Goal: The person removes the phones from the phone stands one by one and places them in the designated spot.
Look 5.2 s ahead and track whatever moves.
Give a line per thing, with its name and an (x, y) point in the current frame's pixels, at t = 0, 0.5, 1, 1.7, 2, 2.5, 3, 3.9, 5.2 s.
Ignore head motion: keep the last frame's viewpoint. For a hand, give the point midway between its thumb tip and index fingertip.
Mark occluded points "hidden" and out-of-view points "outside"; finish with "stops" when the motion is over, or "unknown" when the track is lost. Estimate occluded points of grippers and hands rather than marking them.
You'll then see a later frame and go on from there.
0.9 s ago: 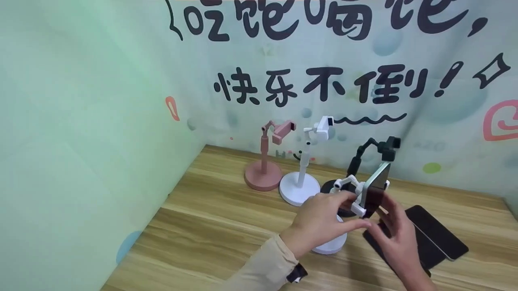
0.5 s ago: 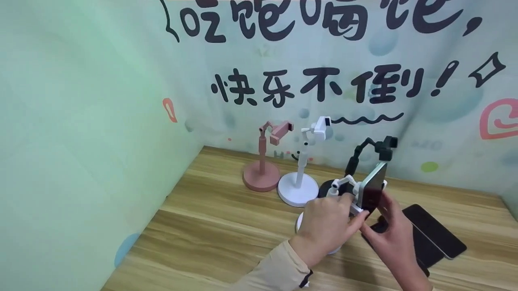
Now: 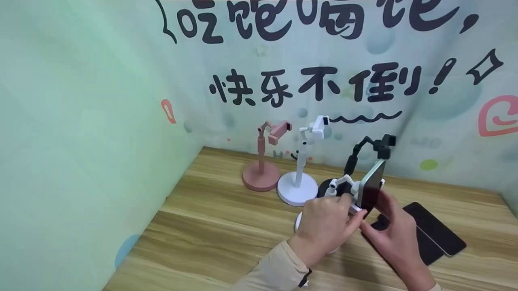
black-screen smartphone with pale green edges: (371, 186) (376, 197) (406, 194) (434, 193) (443, 198) (447, 208) (448, 210) (450, 214) (450, 214)
white phone stand with round base: (331, 192) (331, 193) (329, 203) (329, 202) (329, 201) (329, 202) (328, 203) (328, 206) (360, 194)
left hand: (354, 205) (346, 202) (323, 207) (327, 206) (326, 207) (326, 207) (326, 207) (315, 200) (309, 201)
right hand: (363, 196) (365, 203) (399, 204) (434, 201) (453, 211) (459, 225) unknown

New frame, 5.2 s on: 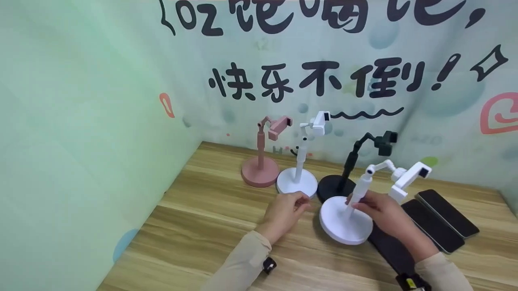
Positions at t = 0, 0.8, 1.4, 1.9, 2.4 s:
white phone stand with round base: (360, 191) (393, 171) (393, 160) (390, 161) (388, 165)
right hand: (348, 197) (381, 174) (385, 161) (385, 164) unknown

